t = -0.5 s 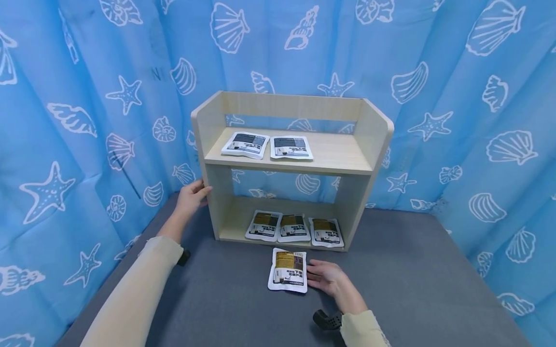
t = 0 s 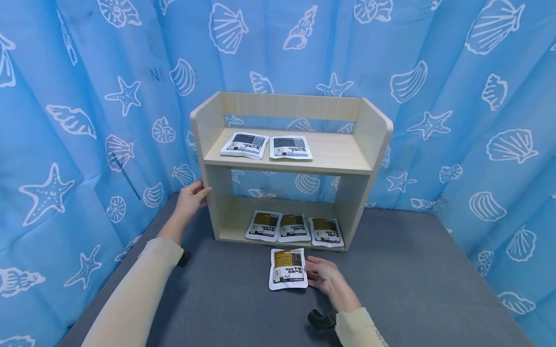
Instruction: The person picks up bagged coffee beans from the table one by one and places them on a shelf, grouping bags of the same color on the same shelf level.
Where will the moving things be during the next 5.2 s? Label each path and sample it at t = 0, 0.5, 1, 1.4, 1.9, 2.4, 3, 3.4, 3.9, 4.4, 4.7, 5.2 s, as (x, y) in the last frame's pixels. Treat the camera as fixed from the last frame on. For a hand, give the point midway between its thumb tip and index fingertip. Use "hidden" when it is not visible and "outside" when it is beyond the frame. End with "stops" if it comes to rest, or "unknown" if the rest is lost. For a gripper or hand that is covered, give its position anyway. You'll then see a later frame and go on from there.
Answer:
white coffee bag with yellow-brown label: (288, 269) (288, 268) (288, 267) (287, 267) (286, 263) (286, 253) (281, 245) (278, 242) (274, 238) (268, 234) (266, 232) (261, 230)
right hand: (313, 263) (312, 262) (311, 264) (309, 263) (308, 258) (308, 249) (302, 241) (300, 238) (295, 234) (289, 231) (287, 230) (283, 229)

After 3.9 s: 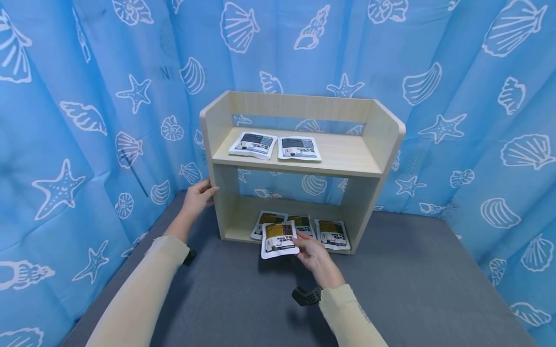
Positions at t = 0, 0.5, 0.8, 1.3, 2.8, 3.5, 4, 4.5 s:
white coffee bag with yellow-brown label: (280, 239) (274, 234) (272, 233) (267, 231) (255, 224) (249, 225) (245, 224) (242, 224)
right hand: (301, 236) (295, 232) (293, 231) (289, 230) (273, 219) (266, 221) stops

